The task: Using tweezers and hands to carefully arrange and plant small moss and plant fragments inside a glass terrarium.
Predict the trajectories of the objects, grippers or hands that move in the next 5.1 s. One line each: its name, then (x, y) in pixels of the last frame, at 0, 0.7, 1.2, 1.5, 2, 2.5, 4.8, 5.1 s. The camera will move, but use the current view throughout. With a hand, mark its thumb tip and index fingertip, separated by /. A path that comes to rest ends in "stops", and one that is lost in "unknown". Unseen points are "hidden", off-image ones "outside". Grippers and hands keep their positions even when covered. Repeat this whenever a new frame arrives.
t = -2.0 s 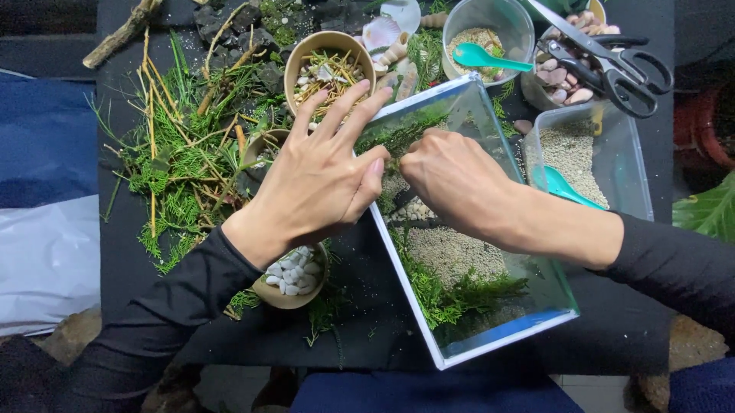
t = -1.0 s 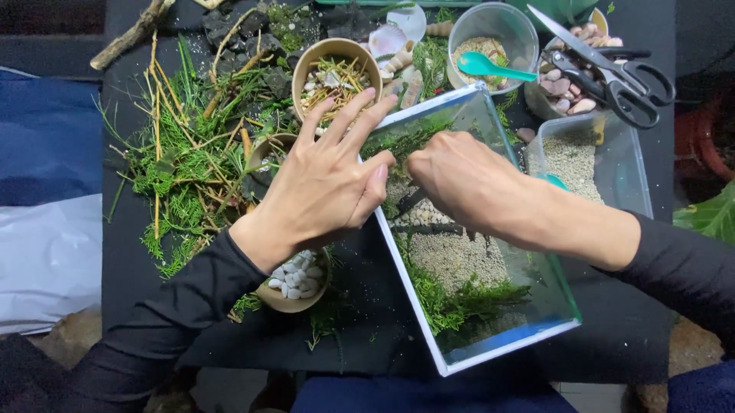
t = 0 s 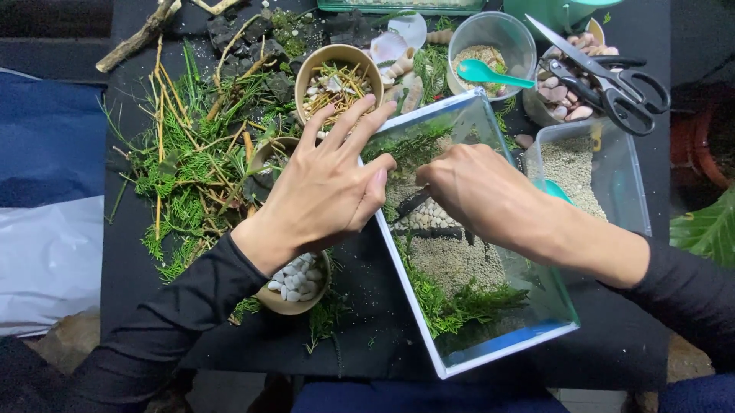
metal tweezers: hidden (556, 147) (597, 221) (588, 222) (571, 220) (554, 222) hidden hidden
black-handled scissors: (604, 76) (604, 76) (604, 76) (604, 76) (604, 76) (604, 76) (614, 78) (607, 59)
left hand: (380, 177)/(378, 169) (328, 173)/(310, 115) (215, 203)/(200, 193) (192, 228)/(178, 219) (186, 243)/(173, 226) (229, 220)/(209, 220) (275, 101)/(272, 100) (274, 102)/(272, 100)
right hand: (441, 177)/(446, 195) (570, 168)/(578, 123) (580, 227)/(596, 212) (567, 224)/(576, 213) (555, 229)/(563, 208) (531, 233)/(548, 206) (629, 118)/(627, 71) (650, 122)/(626, 63)

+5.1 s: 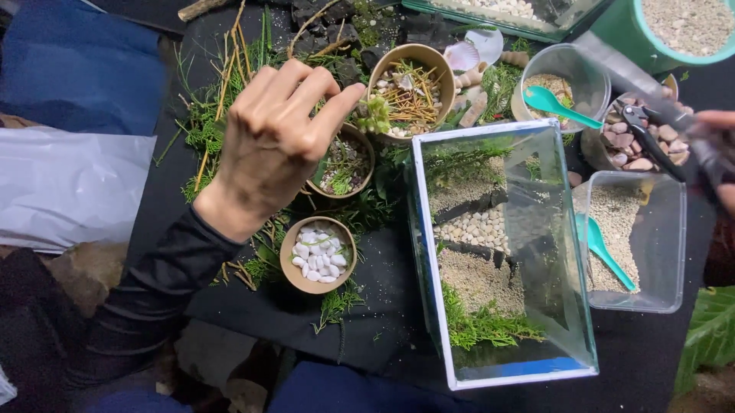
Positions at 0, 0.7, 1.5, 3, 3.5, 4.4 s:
black-handled scissors: (680, 117) (468, 143) (445, 149) (632, 226) (619, 227) (683, 227)
pale green succulent sprig: (373, 114) (354, 132) (348, 130) (370, 129) (446, 128) (538, 168)
left hand: (351, 89)/(350, 87) (323, 111)/(336, 103) (316, 121)/(327, 110) (368, 139)/(332, 128) (437, 145)/(409, 138) (525, 189)/(510, 170)
right hand: (709, 189)/(698, 125) (509, 177)/(485, 132) (489, 170)/(461, 142) (634, 266)/(650, 233) (623, 269)/(644, 234) (537, 192)/(538, 156)

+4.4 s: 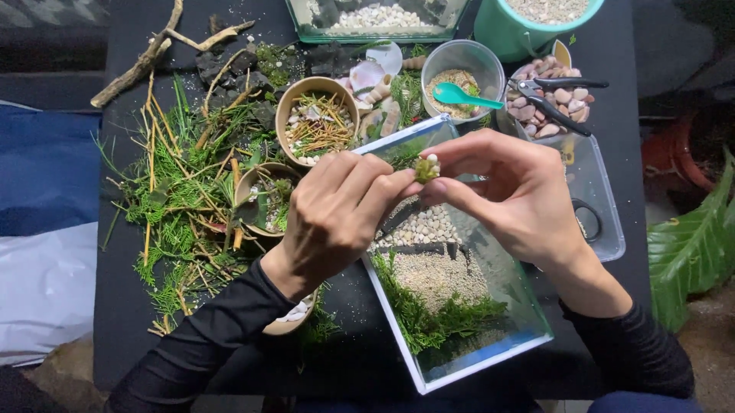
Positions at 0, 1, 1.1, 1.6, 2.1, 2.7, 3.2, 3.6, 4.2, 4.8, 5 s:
metal tweezers: hidden hidden hidden hidden (502, 241) (465, 204) (464, 191) (456, 182) (451, 178) stops
pale green succulent sprig: (426, 169) (414, 163) (415, 162) (414, 159) (416, 159) (416, 160) (412, 158) (418, 161) stops
left hand: (421, 190)/(405, 176) (407, 167)/(398, 165) (407, 169)/(395, 169) (409, 171)/(398, 164) (411, 170)/(400, 162) (414, 168)/(398, 165) (410, 169)/(397, 163) (408, 169)/(404, 156) (407, 167)/(405, 154) (403, 166)/(405, 151) (409, 168)/(404, 148)
right hand: (430, 191)/(424, 157) (534, 219)/(537, 219) (540, 219)/(544, 221) (528, 213)/(537, 191) (482, 255)/(467, 217) (456, 216)/(446, 183) (461, 202)/(441, 171) (460, 192)/(438, 168) (461, 191)/(441, 164) stops

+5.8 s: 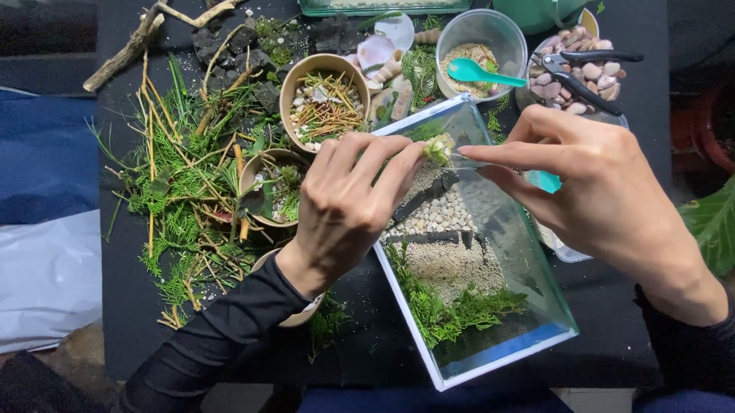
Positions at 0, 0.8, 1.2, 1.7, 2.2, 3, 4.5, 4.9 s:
pale green succulent sprig: (439, 149) (436, 152) (434, 154) (433, 152) (433, 150) (409, 196) hidden hidden
left hand: (419, 150)/(415, 141) (418, 150)/(416, 135) (417, 153)/(413, 138) (412, 150)/(412, 138) (417, 154)/(413, 134) (392, 162)/(375, 140) (390, 173)/(376, 152) (390, 174)/(374, 153)
right hand: (487, 173)/(458, 146) (488, 167)/(460, 154) (484, 171)/(459, 159) (485, 165)/(454, 156) (485, 164)/(455, 155) (472, 216)/(457, 214) (423, 207)/(421, 208) (422, 206)/(420, 204)

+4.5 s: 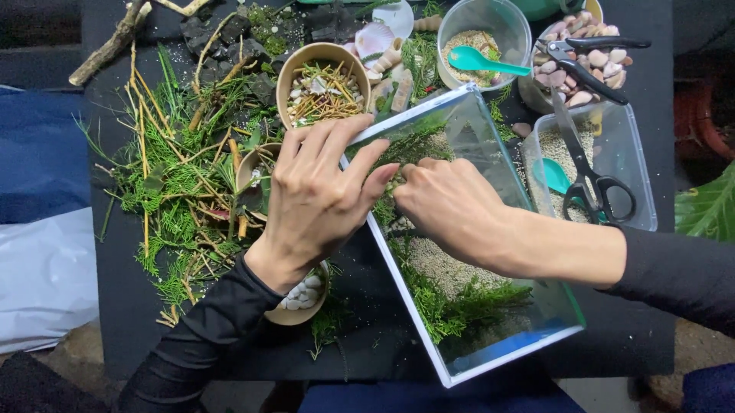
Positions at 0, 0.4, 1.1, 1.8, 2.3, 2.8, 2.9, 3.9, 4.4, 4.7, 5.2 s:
left hand: (396, 166)/(379, 143) (396, 167)/(377, 144) (397, 168)/(376, 146) (396, 168)/(377, 148) (394, 170)/(375, 148) (396, 170)/(376, 148) (395, 170)/(377, 148) (393, 171)/(375, 149) (392, 172)/(374, 151) (392, 171)/(375, 145) (413, 219)/(392, 186)
right hand: (426, 199)/(424, 200) (425, 199)/(423, 196) (420, 198)/(416, 195) (434, 194)/(419, 197) (439, 196)/(424, 198) (457, 190)/(431, 184) (446, 189)/(428, 183) (426, 197)/(417, 193) (429, 195)/(421, 194) (457, 183)/(407, 177) (499, 69)/(495, 39)

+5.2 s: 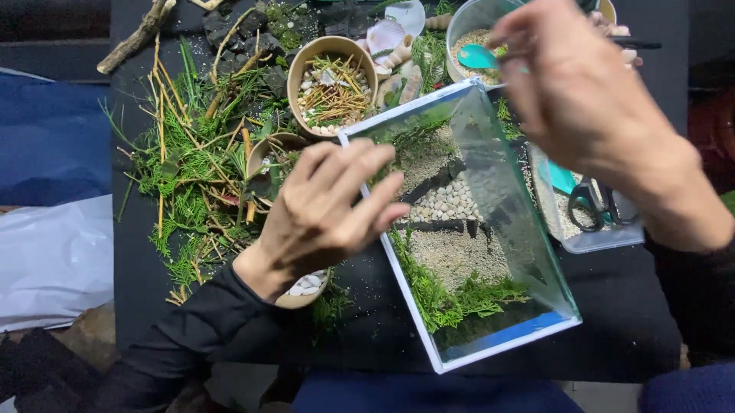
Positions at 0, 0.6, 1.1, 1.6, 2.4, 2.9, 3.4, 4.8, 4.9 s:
white-rimmed glass terrarium: (459, 226) (460, 234) (450, 222) (446, 210) (451, 196) (460, 189) stops
metal tweezers: hidden (415, 112) (501, 109) (546, 129) (584, 161) (587, 178) (592, 181) (624, 168) (625, 167)
left hand: (413, 205)/(394, 172) (416, 335)/(401, 272) (384, 291)/(386, 214) (387, 212)/(402, 184) (347, 173)/(335, 165) (356, 142)/(336, 135) (270, 156)/(256, 141) (260, 151)/(251, 142) (259, 142)/(249, 136)
right hand: (503, 61)/(500, 32) (416, 108)/(442, 99) (474, 115)/(513, 102) (521, 122)/(554, 134) (558, 140)/(586, 185) (568, 156)/(592, 205) (568, 159)/(587, 208) (620, 185)/(619, 174) (614, 179)/(624, 144)

